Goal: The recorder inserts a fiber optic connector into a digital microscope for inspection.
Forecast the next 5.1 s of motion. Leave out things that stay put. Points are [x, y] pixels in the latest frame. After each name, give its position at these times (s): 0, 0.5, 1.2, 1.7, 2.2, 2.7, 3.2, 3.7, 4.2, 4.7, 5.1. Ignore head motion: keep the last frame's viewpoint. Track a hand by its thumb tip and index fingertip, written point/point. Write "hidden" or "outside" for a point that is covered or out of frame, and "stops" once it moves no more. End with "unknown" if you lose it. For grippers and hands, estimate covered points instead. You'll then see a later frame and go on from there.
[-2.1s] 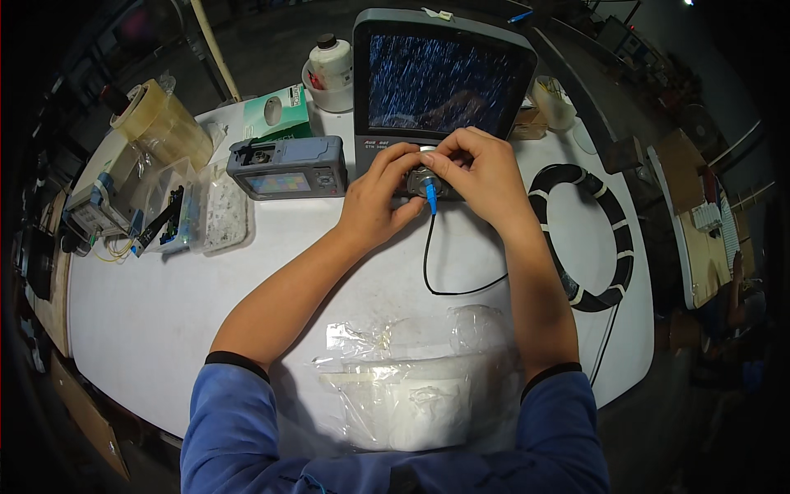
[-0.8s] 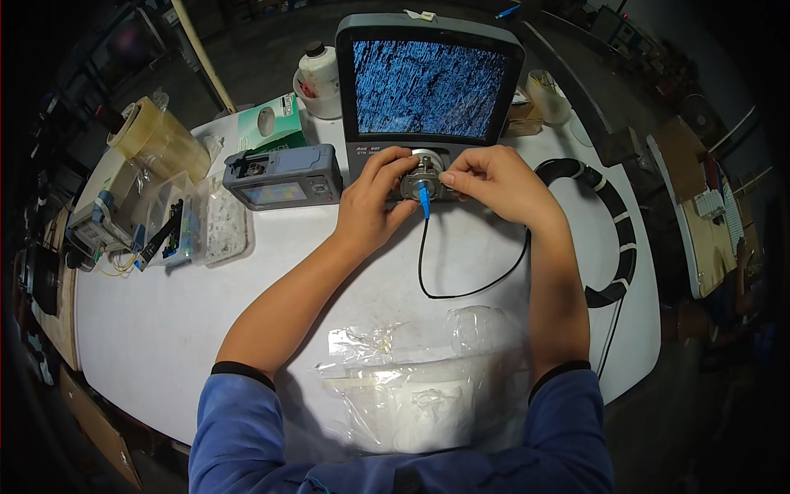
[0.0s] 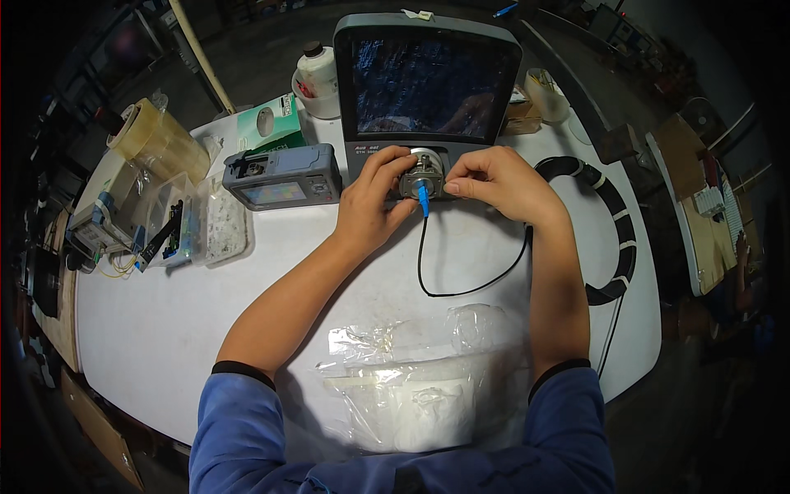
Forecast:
right hand: [448, 188]/[453, 186] [448, 191]/[452, 184] [447, 194]/[451, 185] [427, 172]/[439, 165] [418, 161]/[429, 159] stops

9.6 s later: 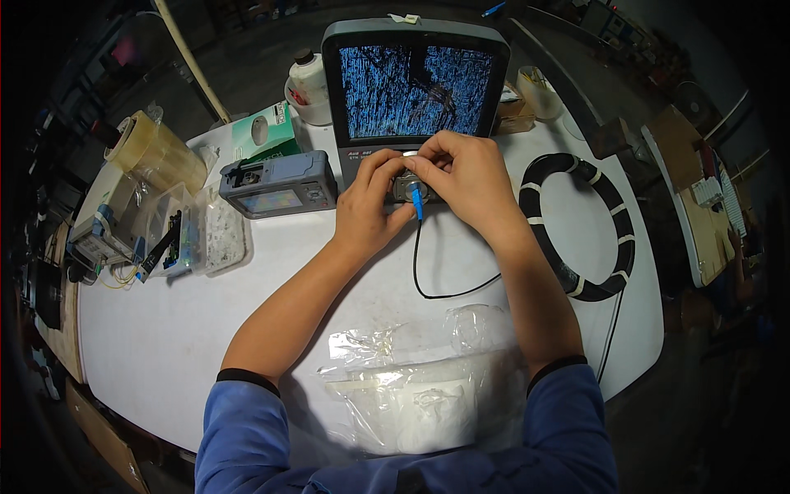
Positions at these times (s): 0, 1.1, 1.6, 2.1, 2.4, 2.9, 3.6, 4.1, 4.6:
right hand: [410, 162]/[424, 159] [415, 161]/[420, 156] [413, 161]/[422, 157] [416, 161]/[421, 157] [418, 161]/[421, 157] [441, 170]/[448, 175] [444, 179]/[450, 193] [446, 183]/[451, 191] unknown

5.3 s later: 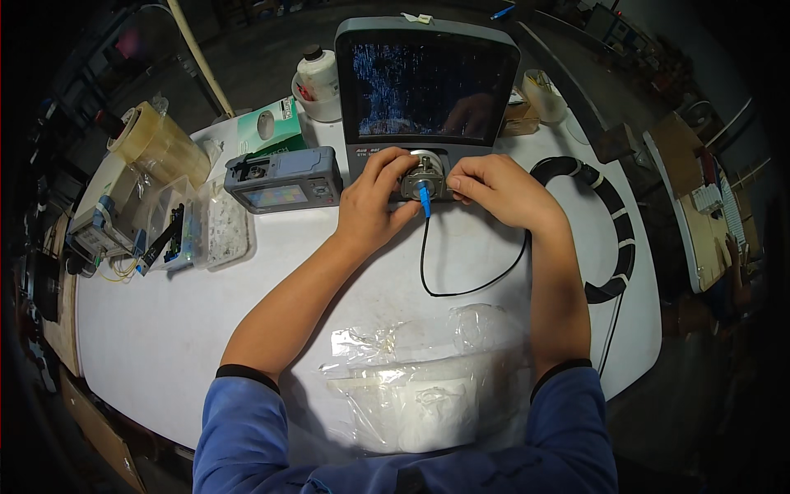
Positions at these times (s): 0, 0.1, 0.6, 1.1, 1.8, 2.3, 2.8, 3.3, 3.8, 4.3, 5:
blue fiber optic connector on black cable: [423, 198] [423, 198] [423, 198] [423, 198] [423, 198] [423, 198] [423, 198] [430, 211] [401, 301] [438, 383] [465, 378]
right hand: [450, 181]/[455, 189] [450, 181]/[456, 188] [449, 179]/[454, 183] [436, 158]/[435, 159] [423, 157]/[430, 157] [420, 158]/[431, 162] [428, 165]/[437, 159] [429, 227]/[414, 211] [416, 313]/[379, 303] [457, 388]/[445, 375] [460, 398]/[460, 378]

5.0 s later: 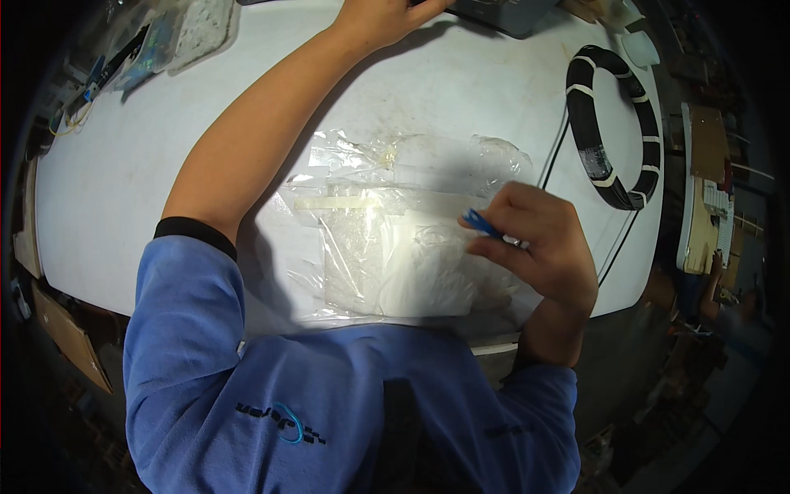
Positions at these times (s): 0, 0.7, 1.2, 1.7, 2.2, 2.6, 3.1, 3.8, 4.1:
blue fiber optic connector on black cable: [483, 225] [431, 281] [479, 281] [449, 293] [444, 270] [445, 268] [446, 262] stops
left hand: [446, 0]/outside [443, 6]/outside [442, 8]/outside [440, 7]/outside [446, 8]/outside [454, 21]/[442, 14] [453, 27]/[444, 18] stops
right hand: [469, 251]/[474, 224] [466, 278]/[458, 255] [496, 279]/[512, 261] [455, 299]/[464, 283] [441, 270]/[460, 266] [442, 265]/[458, 260] [444, 262]/[460, 258] stops

